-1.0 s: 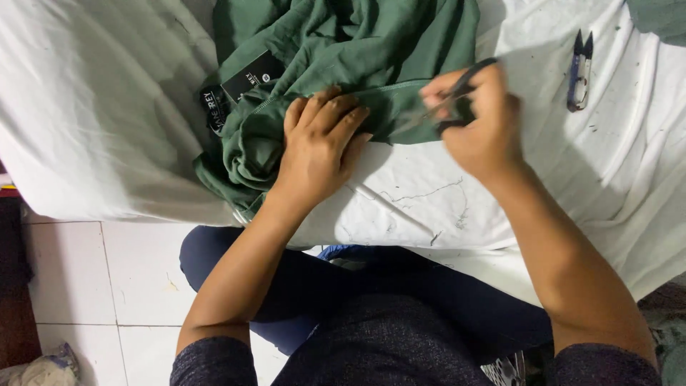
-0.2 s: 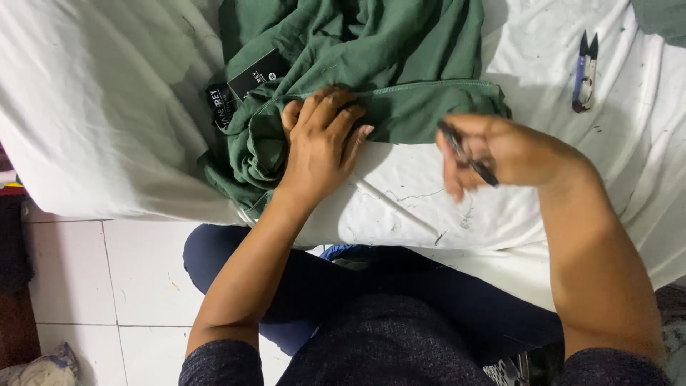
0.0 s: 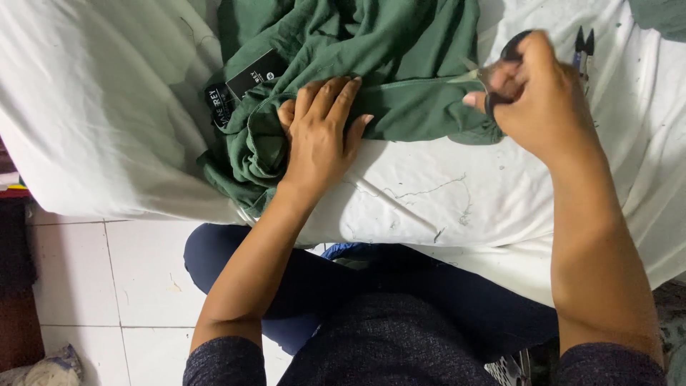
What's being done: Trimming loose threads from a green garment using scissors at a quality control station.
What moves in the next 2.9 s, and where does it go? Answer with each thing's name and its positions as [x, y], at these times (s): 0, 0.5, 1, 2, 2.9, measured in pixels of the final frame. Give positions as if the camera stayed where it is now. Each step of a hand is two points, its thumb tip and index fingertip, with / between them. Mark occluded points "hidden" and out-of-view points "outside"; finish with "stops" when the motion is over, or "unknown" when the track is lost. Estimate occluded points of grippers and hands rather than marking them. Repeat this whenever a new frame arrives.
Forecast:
black-handled scissors: [488, 75] [482, 84] [460, 104] [422, 138] [415, 147]
left hand: [367, 113]/[355, 78] [289, 88]/[297, 81] [277, 105]/[278, 75] [382, 138]/[383, 121] [385, 144]/[389, 131]
right hand: [464, 109]/[502, 73] [483, 102]/[498, 72] [445, 122]/[466, 96] [403, 126]/[418, 123] [409, 137]/[417, 128]

